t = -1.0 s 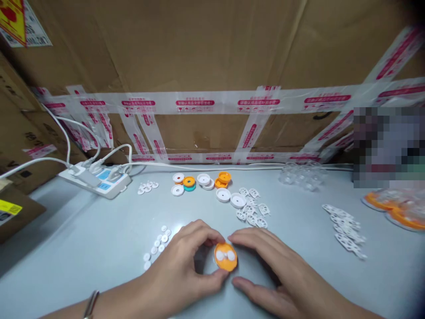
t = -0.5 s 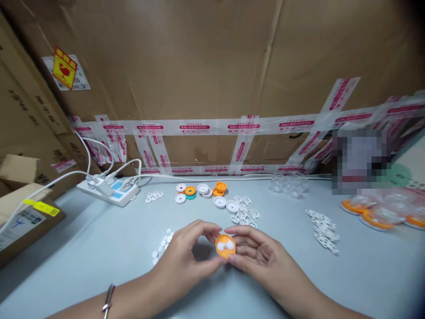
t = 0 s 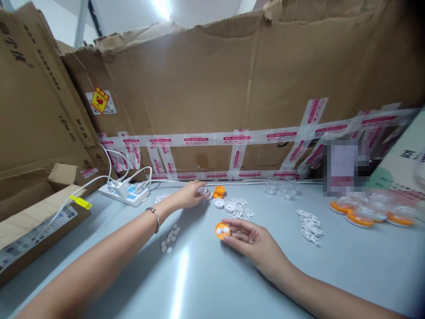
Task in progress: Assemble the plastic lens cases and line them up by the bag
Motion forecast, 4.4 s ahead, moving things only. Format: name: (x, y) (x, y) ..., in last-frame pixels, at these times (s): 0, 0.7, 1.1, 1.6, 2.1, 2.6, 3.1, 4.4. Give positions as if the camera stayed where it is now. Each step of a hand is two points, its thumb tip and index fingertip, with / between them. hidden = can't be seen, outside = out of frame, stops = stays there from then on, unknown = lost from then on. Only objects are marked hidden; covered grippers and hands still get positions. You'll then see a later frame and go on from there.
white round cap: (203, 191) (215, 219) (216, 224) (220, 227) (221, 230) (222, 233) (219, 235) (214, 234)
left hand: (206, 196)/(208, 187) (213, 225)/(218, 214) (216, 235)/(220, 218) (219, 233)/(222, 220) (220, 238)/(225, 223) (222, 243)/(228, 229) (222, 248)/(227, 234) (217, 234)/(218, 215)
right hand: (222, 236)/(221, 223) (225, 235)/(223, 223) (224, 236)/(221, 223) (224, 236)/(220, 225) (223, 241)/(219, 223) (224, 242)/(224, 225) (223, 245)/(227, 228) (239, 207)/(241, 211)

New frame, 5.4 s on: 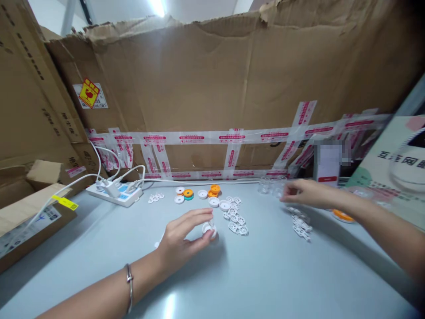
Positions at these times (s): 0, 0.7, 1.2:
flat white perforated plastic insert: hidden (276, 200) (220, 231)
left hand: (209, 229)/(215, 221) (210, 230)/(219, 221) (217, 238)/(221, 230)
right hand: (276, 200)/(284, 201) (273, 205)/(273, 202) (220, 231)/(219, 224)

